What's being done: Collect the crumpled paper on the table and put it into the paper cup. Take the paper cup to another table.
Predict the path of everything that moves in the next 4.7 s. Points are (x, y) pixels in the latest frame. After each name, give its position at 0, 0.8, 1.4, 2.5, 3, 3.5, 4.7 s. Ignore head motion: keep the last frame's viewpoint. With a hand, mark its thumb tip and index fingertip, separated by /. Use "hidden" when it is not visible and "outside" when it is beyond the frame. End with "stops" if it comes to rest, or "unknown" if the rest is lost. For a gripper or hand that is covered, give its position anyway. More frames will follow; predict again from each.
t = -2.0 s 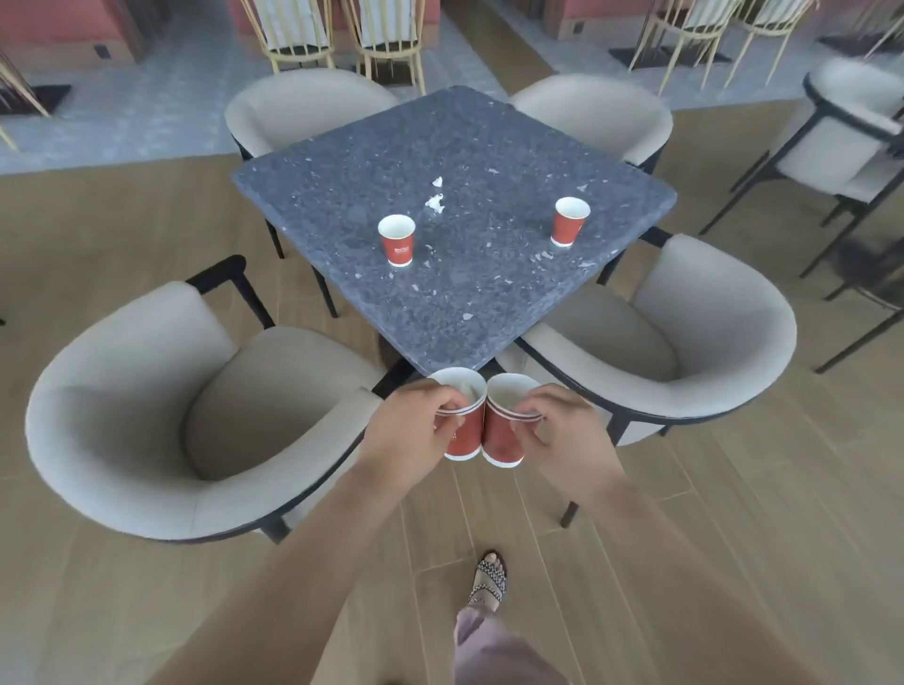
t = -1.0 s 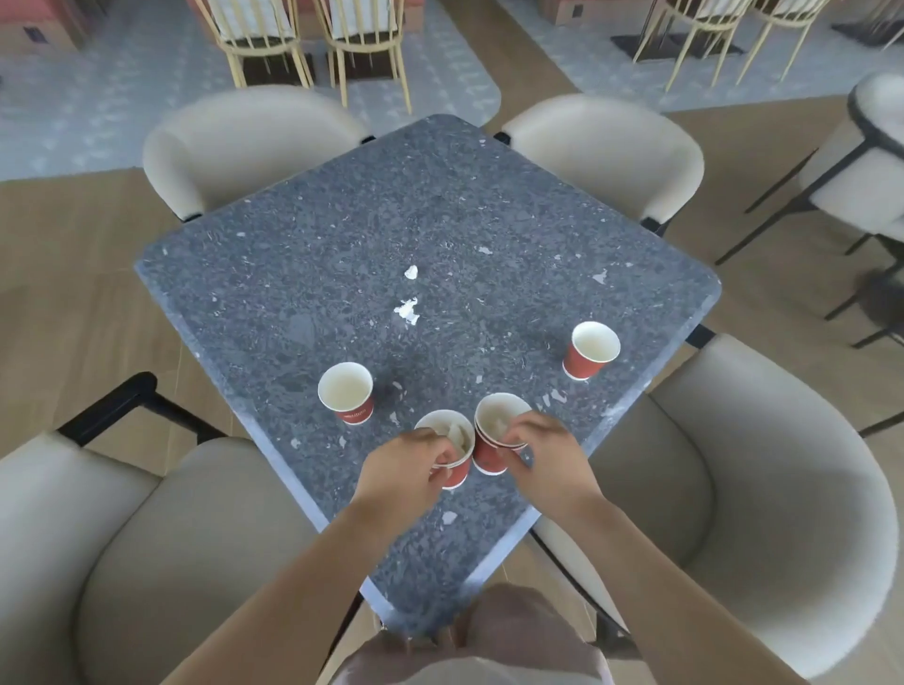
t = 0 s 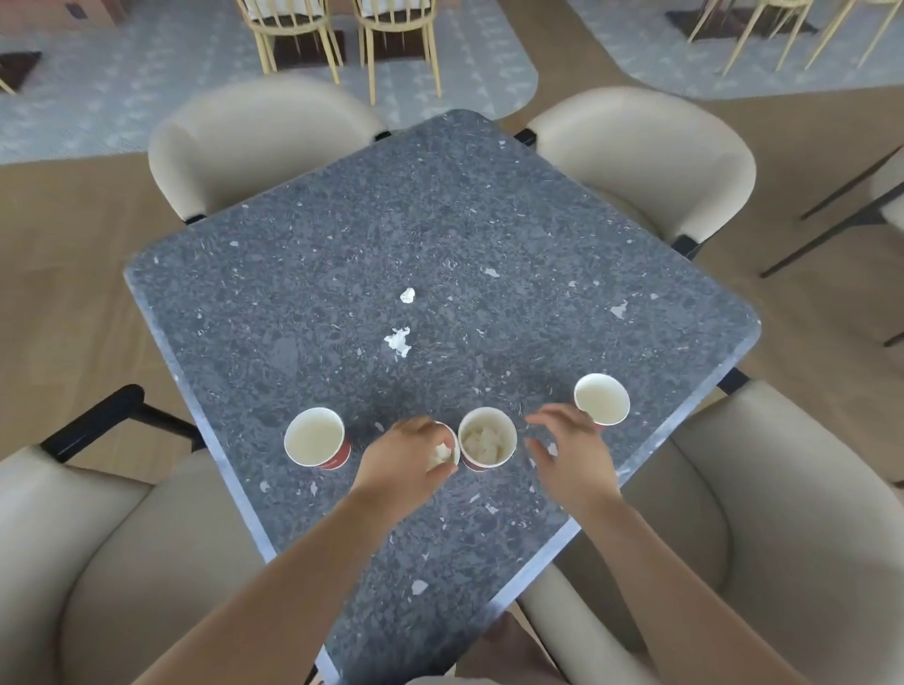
stack of red paper cups: (442, 448) (429, 452) (429, 452) (442, 447) (393, 374) (404, 396) (396, 427)
stack of red paper cups: (487, 439) (487, 439) (487, 439) (494, 432) (462, 351) (459, 381) (453, 408)
red paper cup: (318, 439) (320, 429) (354, 389) (383, 406) (383, 406) (397, 421) hidden
red paper cup: (600, 401) (524, 374) (448, 373) (435, 385) (435, 385) (440, 408) hidden
left hand: (456, 461)/(452, 446) (346, 435)/(347, 423) (359, 404)/(374, 388) (430, 456)/(449, 446) (385, 399)/(398, 390) (394, 413)/(408, 404) (394, 333)/(395, 316)
right hand: (531, 438)/(528, 420) (533, 392)/(519, 371) (464, 390)/(454, 385) (501, 446)/(505, 441) (471, 386)/(470, 380) (467, 401)/(464, 395) (423, 311)/(421, 300)

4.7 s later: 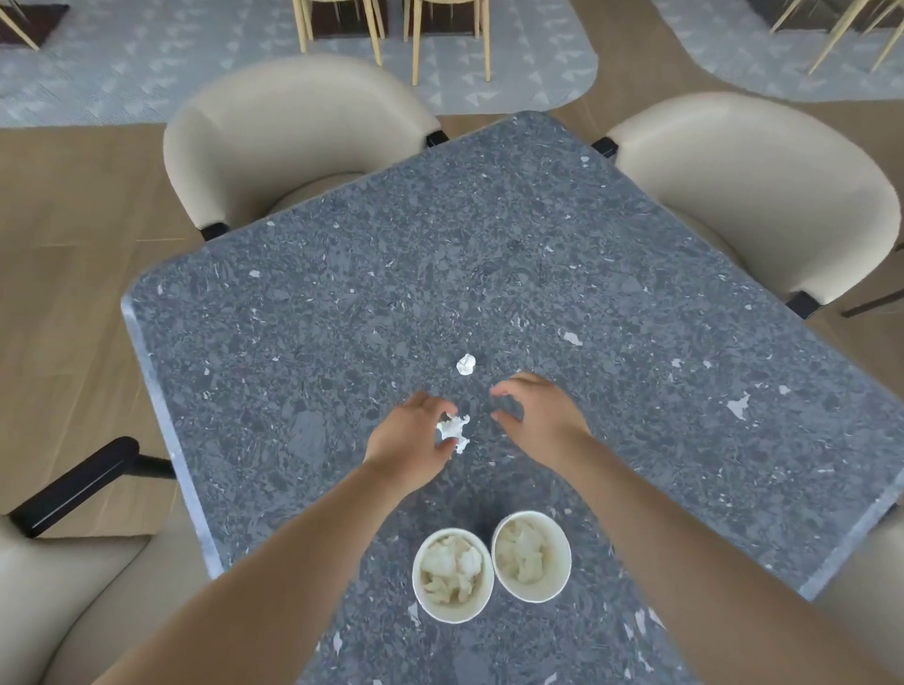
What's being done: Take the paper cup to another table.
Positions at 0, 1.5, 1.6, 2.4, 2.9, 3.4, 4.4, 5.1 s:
stack of red paper cups: (452, 575) (461, 556) (460, 552) (439, 594) outside outside hidden hidden
stack of red paper cups: (531, 555) (524, 539) (525, 537) (505, 598) outside outside hidden hidden
larger crumpled white paper: (453, 431) (459, 579) hidden hidden hidden hidden hidden hidden
left hand: (453, 432)/(454, 405) (465, 597)/(475, 563) (479, 607)/(481, 571) (420, 636)/(464, 607) outside outside unknown
right hand: (494, 406)/(491, 386) (527, 594)/(525, 554) (527, 603)/(523, 559) (514, 658)/(508, 645) outside outside unknown

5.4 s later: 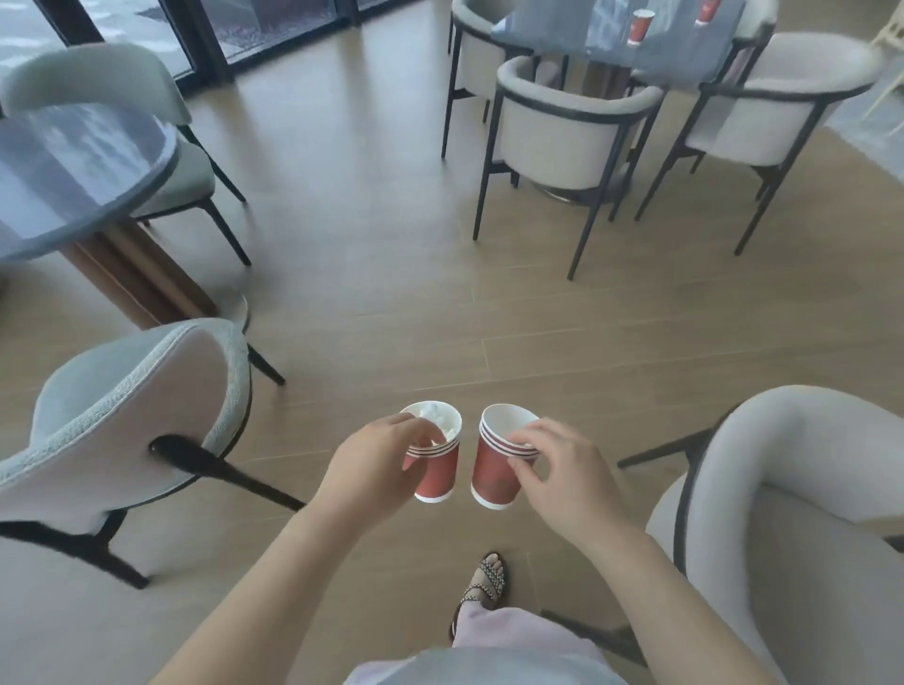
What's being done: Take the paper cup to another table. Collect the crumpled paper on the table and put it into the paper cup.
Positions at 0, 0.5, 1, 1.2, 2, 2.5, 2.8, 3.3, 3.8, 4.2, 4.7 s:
stack of red paper cups: (435, 451) (535, 259) (592, 119) (634, 99) (796, 57) (862, 28) (814, 10) (738, 5) (683, 9) (673, 17) (669, 17)
stack of red paper cups: (501, 453) (585, 271) (623, 134) (660, 112) (818, 68) (884, 36) (834, 15) (756, 3) (699, 2) (691, 9) (686, 8)
left hand: (416, 457)/(444, 441) (524, 258)/(542, 248) (581, 114)/(599, 109) (624, 93)/(641, 89) (791, 49)/(806, 47) (856, 22)/(872, 19) (811, 6)/(822, 2) (740, 1)/outside (687, 5)/(687, 2) (680, 13)/(677, 16) (677, 16)/(675, 14)
right hand: (515, 458)/(507, 444) (596, 280)/(594, 272) (631, 134)/(628, 128) (668, 110)/(666, 104) (826, 65)/(825, 59) (891, 31)/(890, 27) (842, 11)/(840, 8) (762, 3)/outside (705, 4)/(708, 0) (696, 12)/(697, 9) (689, 11)/(689, 9)

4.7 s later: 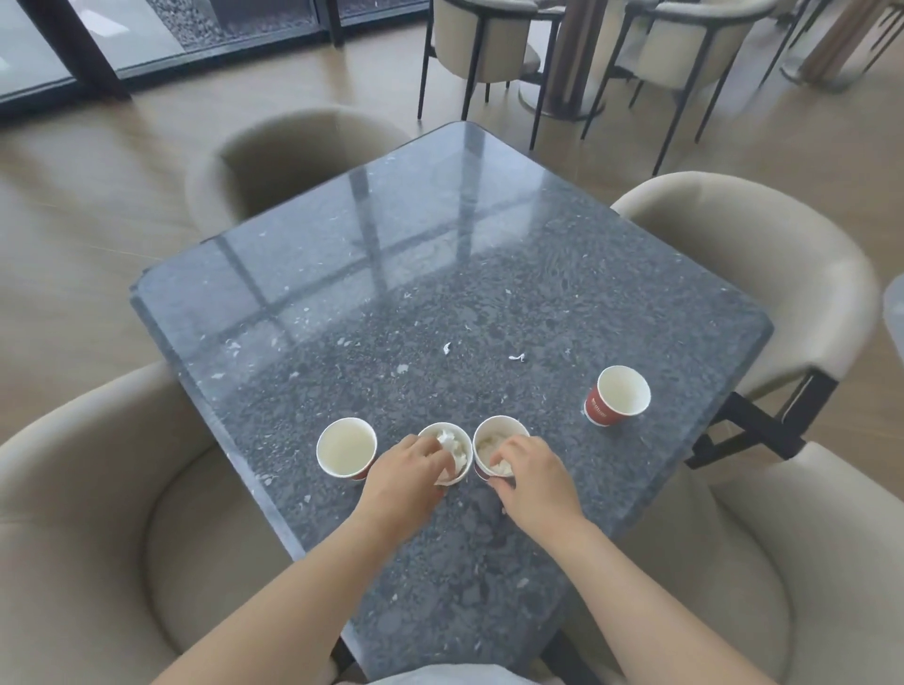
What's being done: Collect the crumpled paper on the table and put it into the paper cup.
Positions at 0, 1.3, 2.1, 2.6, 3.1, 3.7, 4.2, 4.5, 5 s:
stack of red paper cups: (446, 452) (439, 423) (439, 423) (444, 421) (446, 426) (337, 415) (367, 452) (376, 450) (453, 426)
stack of red paper cups: (499, 445) (498, 431) (498, 431) (493, 431) (498, 434) (412, 424) (427, 435) (426, 439) (497, 434)
red paper cup: (347, 449) (347, 449) (347, 449) (347, 449) (347, 449) (347, 449) (369, 484) hidden hidden
small white paper scrap: (446, 347) (447, 347) (439, 380) hidden hidden hidden hidden hidden hidden
small white paper scrap: (517, 357) (517, 357) (497, 382) hidden hidden hidden hidden hidden hidden
left hand: (441, 482)/(448, 467) (448, 353)/(450, 350) (453, 371)/(464, 364) (435, 417)/(450, 410) (427, 447)/(445, 438) (326, 454)/(347, 433) (367, 476)/(372, 453) (378, 480)/(375, 425) (454, 451)/(454, 408)
right hand: (488, 476)/(492, 464) (512, 361)/(512, 347) (507, 385)/(499, 378) (505, 438)/(491, 431) (502, 468)/(494, 451) (414, 439)/(414, 435) (432, 451)/(429, 444) (425, 463)/(420, 415) (486, 455)/(491, 416)

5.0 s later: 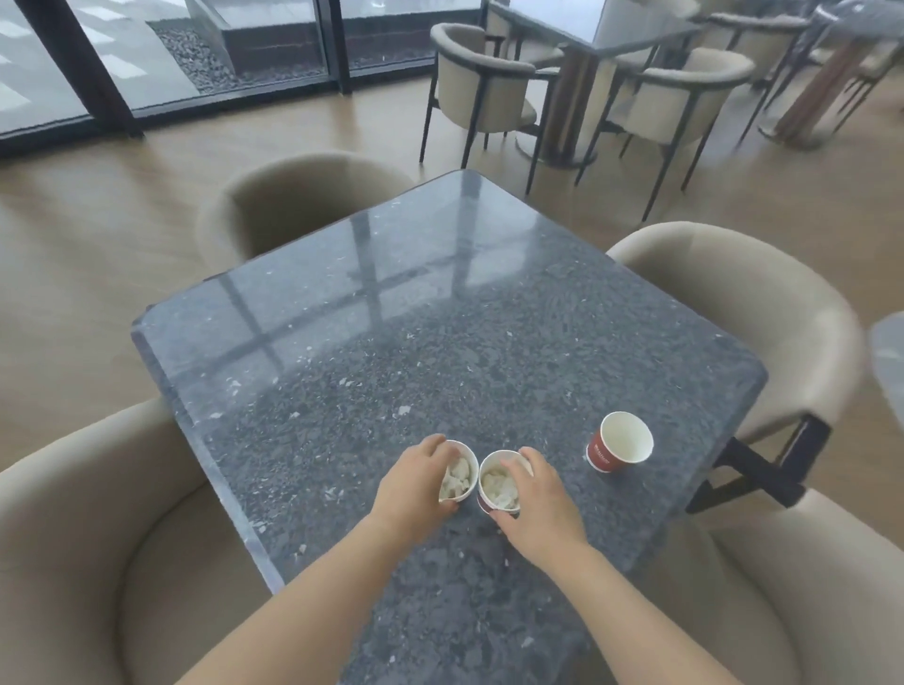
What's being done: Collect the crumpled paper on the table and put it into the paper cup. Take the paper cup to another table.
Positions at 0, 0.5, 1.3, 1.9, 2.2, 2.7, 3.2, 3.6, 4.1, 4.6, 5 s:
stack of red paper cups: (456, 472) (493, 458) (535, 454) (535, 447) (530, 455) (561, 494) (527, 557) outside outside hidden outside
stack of red paper cups: (501, 482) (546, 489) (660, 418) (611, 450) (595, 459) (619, 497) (592, 569) outside outside hidden hidden
red paper cup: (620, 442) (620, 442) (620, 442) (597, 473) hidden hidden hidden hidden hidden hidden hidden
left hand: (459, 500)/(458, 454) (494, 491)/(509, 474) (518, 471)/(544, 462) (531, 468)/(547, 459) (528, 472)/(540, 466) (560, 495)/(572, 484) (526, 577)/(550, 559) outside outside unknown
right hand: (492, 504)/(496, 463) (547, 521)/(542, 504) (665, 450)/(660, 441) (610, 479)/(606, 472) (602, 494)/(595, 481) (634, 517)/(622, 511) (603, 607)/(589, 595) outside outside unknown

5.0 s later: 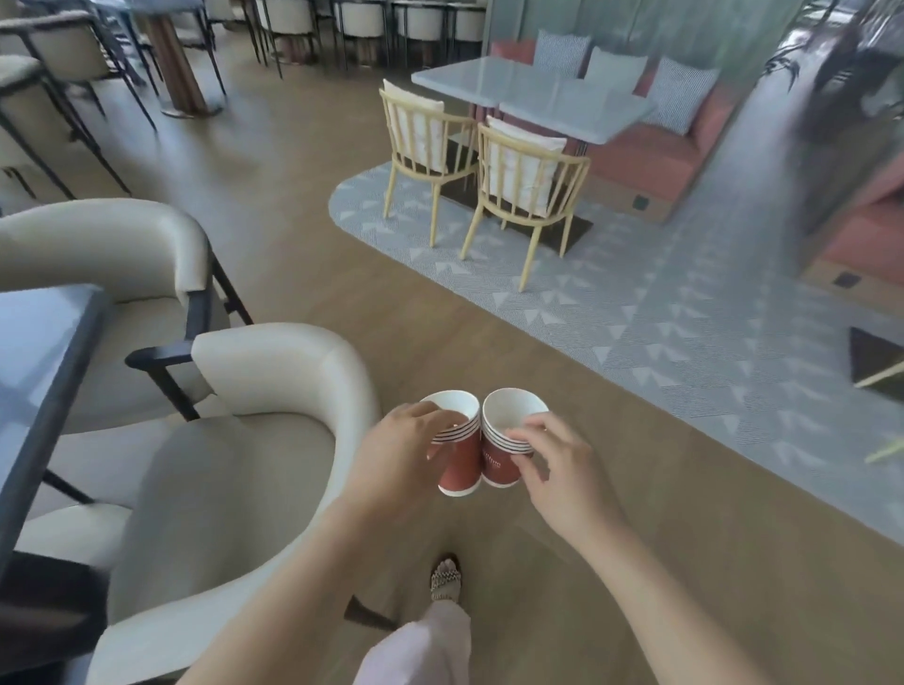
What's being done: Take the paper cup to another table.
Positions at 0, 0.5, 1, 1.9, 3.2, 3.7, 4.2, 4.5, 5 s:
stack of red paper cups: (456, 441) (444, 301) (446, 217) (429, 127) (330, 61) (293, 35) (299, 26) (296, 15) (283, 3)
stack of red paper cups: (508, 435) (479, 292) (475, 214) (447, 124) (344, 64) (307, 36) (313, 28) (309, 15) (293, 2)
left hand: (439, 445)/(465, 427) (433, 305)/(450, 292) (439, 217)/(451, 210) (425, 129)/(429, 122) (328, 61)/(331, 59) (291, 35)/(295, 32) (297, 26)/(302, 25) (293, 16)/(297, 14) (280, 4)/(283, 2)
right hand: (521, 459)/(506, 440) (485, 301)/(479, 288) (479, 225)/(476, 213) (452, 131)/(448, 123) (348, 67)/(344, 64) (311, 39)/(308, 36) (315, 30)/(314, 28) (312, 17)/(310, 14) (295, 4)/(293, 1)

